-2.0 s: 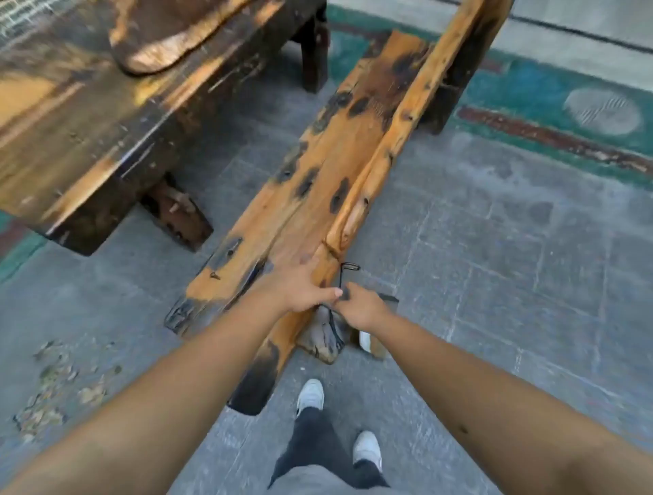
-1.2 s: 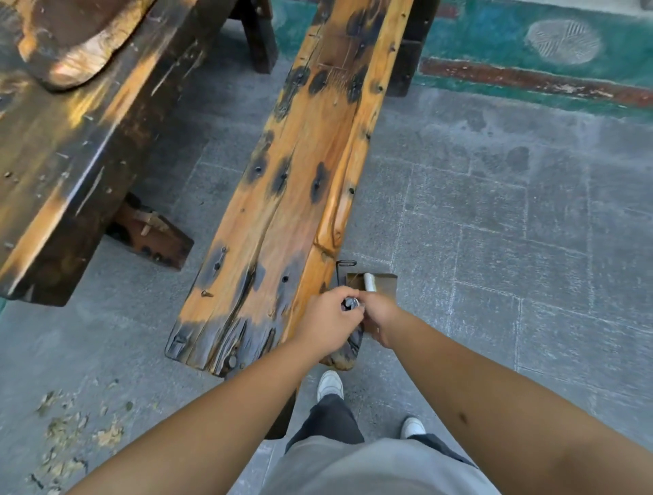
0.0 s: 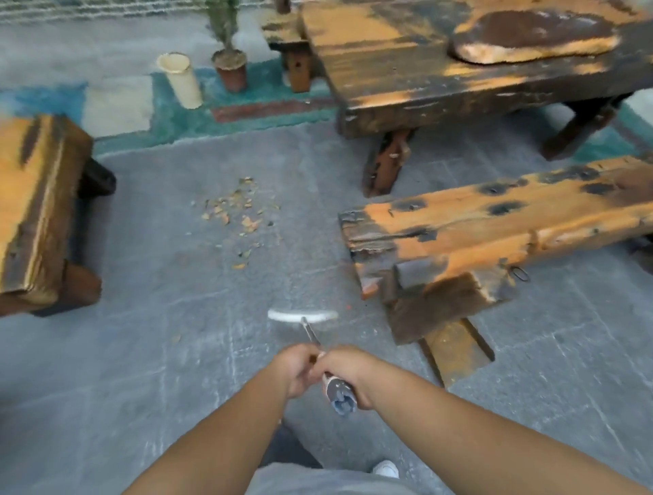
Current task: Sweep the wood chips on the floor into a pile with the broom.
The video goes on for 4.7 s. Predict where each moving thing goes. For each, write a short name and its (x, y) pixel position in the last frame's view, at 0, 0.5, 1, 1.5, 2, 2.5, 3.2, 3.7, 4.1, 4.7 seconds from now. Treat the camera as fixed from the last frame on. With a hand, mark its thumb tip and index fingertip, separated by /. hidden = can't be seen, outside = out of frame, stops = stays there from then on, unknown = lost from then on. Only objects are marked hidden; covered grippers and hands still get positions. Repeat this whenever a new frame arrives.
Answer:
white broom with metal handle: (312, 337) (168, 217) (153, 104) (201, 107) (220, 149) (217, 196) (167, 164) (145, 165) (168, 184) (235, 216)
pile of wood chips: (235, 212) (235, 212) (235, 212) (235, 212) (235, 212) (233, 215) (237, 217) (237, 217) (237, 217) (246, 220)
left hand: (318, 359)/(326, 359) (194, 243)/(201, 246) (174, 141)/(175, 131) (207, 133)/(208, 128) (223, 172)/(227, 166) (220, 224)/(223, 215) (176, 187)/(180, 180) (155, 181)/(159, 182) (183, 204)/(182, 203) (251, 237)/(247, 232)
right hand: (311, 377)/(314, 372) (174, 268)/(166, 257) (162, 133)/(158, 128) (191, 130)/(199, 119) (211, 170)/(218, 165) (207, 224)/(214, 217) (168, 188)/(174, 181) (151, 181)/(153, 179) (181, 200)/(182, 198) (248, 234)/(248, 227)

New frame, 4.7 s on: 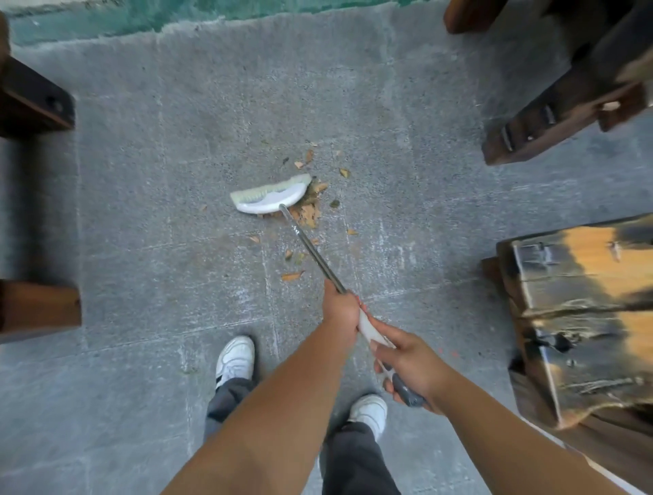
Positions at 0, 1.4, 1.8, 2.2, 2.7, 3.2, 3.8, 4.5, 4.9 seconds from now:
white broom with metal handle: (317, 258) (251, 270) (284, 252) (292, 269) (217, 310) (337, 340) (203, 358) outside outside
pile of wood chips: (304, 209) (274, 223) (262, 231) (262, 231) (267, 227) (291, 220) stops
left hand: (348, 299)/(331, 276) (252, 318)/(266, 304) (277, 294)/(291, 287) (275, 289)/(283, 293) (195, 342)/(217, 332) (316, 344)/(318, 352) (173, 377)/(192, 379) outside outside
right hand: (369, 342)/(361, 313) (218, 379)/(234, 344) (235, 348)/(260, 318) (231, 312)/(261, 298) (123, 390)/(156, 365) (271, 369)/(299, 355) (113, 409)/(142, 389) outside outside

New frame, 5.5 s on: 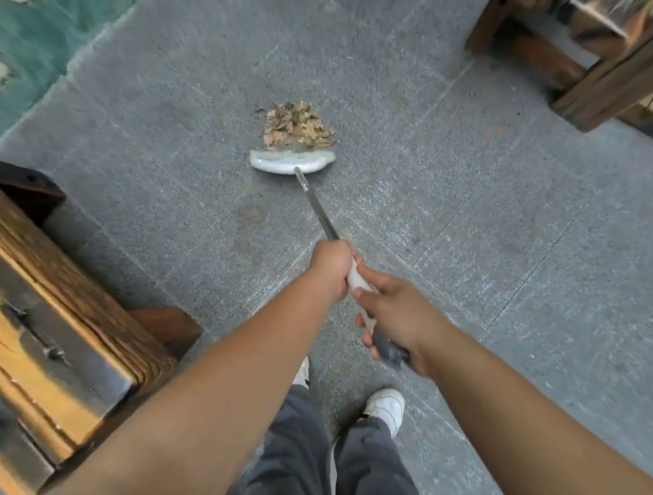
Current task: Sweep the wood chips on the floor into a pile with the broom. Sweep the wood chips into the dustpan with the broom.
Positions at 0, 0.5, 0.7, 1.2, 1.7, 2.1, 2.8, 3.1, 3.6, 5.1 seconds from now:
white broom with metal handle: (321, 216) (264, 224) (236, 200) (152, 243) (175, 179) (165, 131) hidden hidden hidden outside
pile of wood chips: (296, 127) (246, 117) (224, 111) (182, 105) (188, 93) (298, 126) stops
left hand: (347, 252)/(353, 252) (285, 265)/(293, 260) (268, 242)/(275, 240) (180, 284)/(179, 279) (201, 226)/(206, 223) (239, 219)/(232, 220) outside outside outside outside
right hand: (354, 289)/(351, 260) (274, 301)/(277, 270) (241, 276)/(232, 244) (137, 313)/(144, 281) (155, 251)/(173, 227) (85, 276)/(108, 232) unknown

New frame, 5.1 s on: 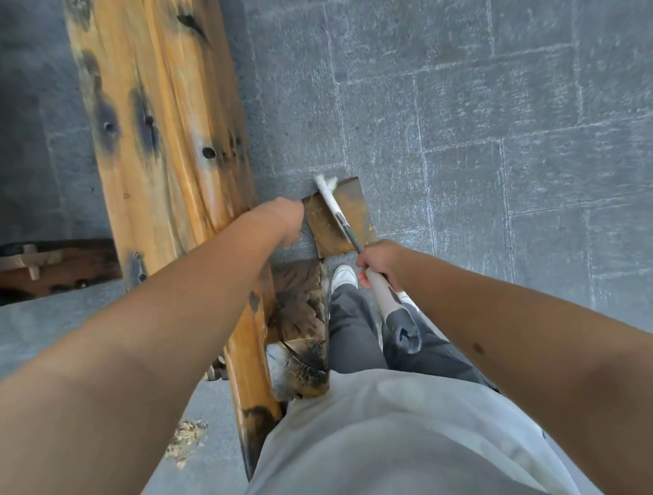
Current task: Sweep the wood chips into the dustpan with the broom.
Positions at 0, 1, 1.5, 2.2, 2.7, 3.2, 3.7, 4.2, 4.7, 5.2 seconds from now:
white broom with metal handle: (352, 240) (520, 262) (538, 383) outside outside outside outside outside outside outside
rusty long-handled dustpan: (335, 219) (388, 213) (399, 291) (343, 461) outside (235, 482) (226, 471) stops
pile of wood chips: (185, 439) (185, 439) (185, 439) (185, 439) (185, 439) (185, 439) (185, 439) (197, 447) (230, 476) (234, 466)
left hand: (289, 223)/(289, 218) (454, 274)/(465, 297) (476, 455)/(496, 472) outside outside outside outside outside outside outside
right hand: (360, 267)/(360, 266) (556, 280)/(536, 267) (590, 391)/(568, 375) outside outside outside outside outside outside outside

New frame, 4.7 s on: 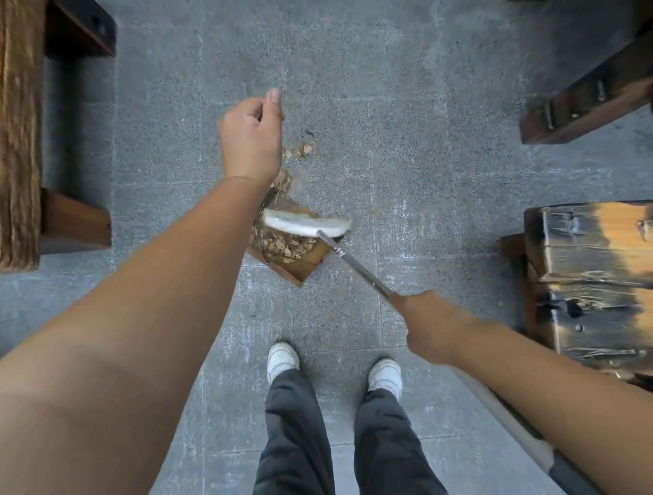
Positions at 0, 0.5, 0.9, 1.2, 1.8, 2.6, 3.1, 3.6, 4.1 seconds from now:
white broom with metal handle: (375, 283) (338, 168) (378, 220) (397, 250) (371, 218) (399, 226) (417, 220) (391, 256) (415, 240)
rusty long-handled dustpan: (293, 243) (281, 230) (273, 226) (281, 231) (284, 230) stops
left hand: (272, 91)/(282, 124) (242, 103)/(256, 133) (230, 105)/(244, 135) (260, 86)/(270, 120) (245, 94)/(260, 125) (270, 76)/(279, 109) (280, 67)/(286, 103) (274, 72)/(282, 107) (282, 69)/(287, 105)
right hand: (415, 323)/(388, 294) (357, 193)/(355, 183) (417, 241)/(398, 226) (447, 280)/(408, 257) (404, 244)/(394, 237) (440, 250)/(410, 230) (483, 252)/(439, 227) (428, 285)/(400, 262) (455, 277)/(431, 263)

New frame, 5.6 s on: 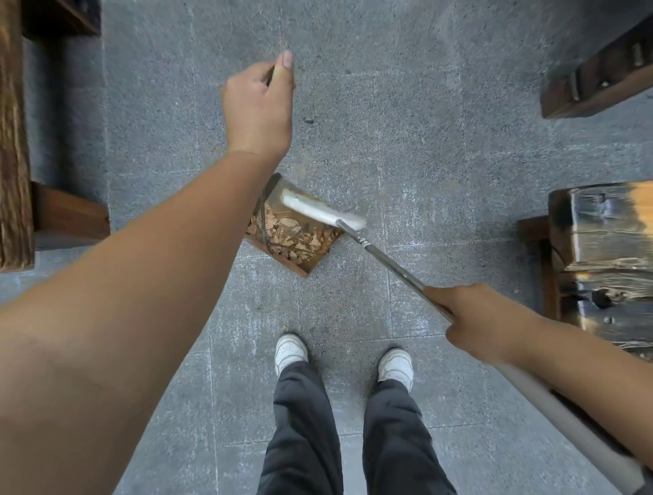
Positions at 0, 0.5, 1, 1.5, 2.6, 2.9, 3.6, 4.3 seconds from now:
white broom with metal handle: (408, 279) (428, 252) (441, 244) (430, 291) (436, 306) (421, 246) (401, 241) (360, 243)
rusty long-handled dustpan: (294, 227) (297, 229) (291, 228) (278, 234) (263, 263) (260, 263) (245, 254) (228, 256)
pile of wood chips: (293, 237) (295, 240) (286, 241) (277, 244) (257, 275) (254, 277) (238, 268) (221, 269)
left hand: (286, 55)/(292, 97) (291, 54)/(293, 104) (282, 46)/(289, 94) (270, 50)/(279, 98) (213, 128)/(226, 153) (233, 116)/(242, 146) (224, 103)/(236, 134) (155, 118)/(176, 147)
right hand: (457, 323)/(423, 299) (464, 291)/(443, 267) (487, 292)/(457, 272) (498, 342)/(450, 301) (499, 364)/(451, 321) (455, 287)/(436, 262) (445, 284)/(417, 257) (396, 268)/(374, 249)

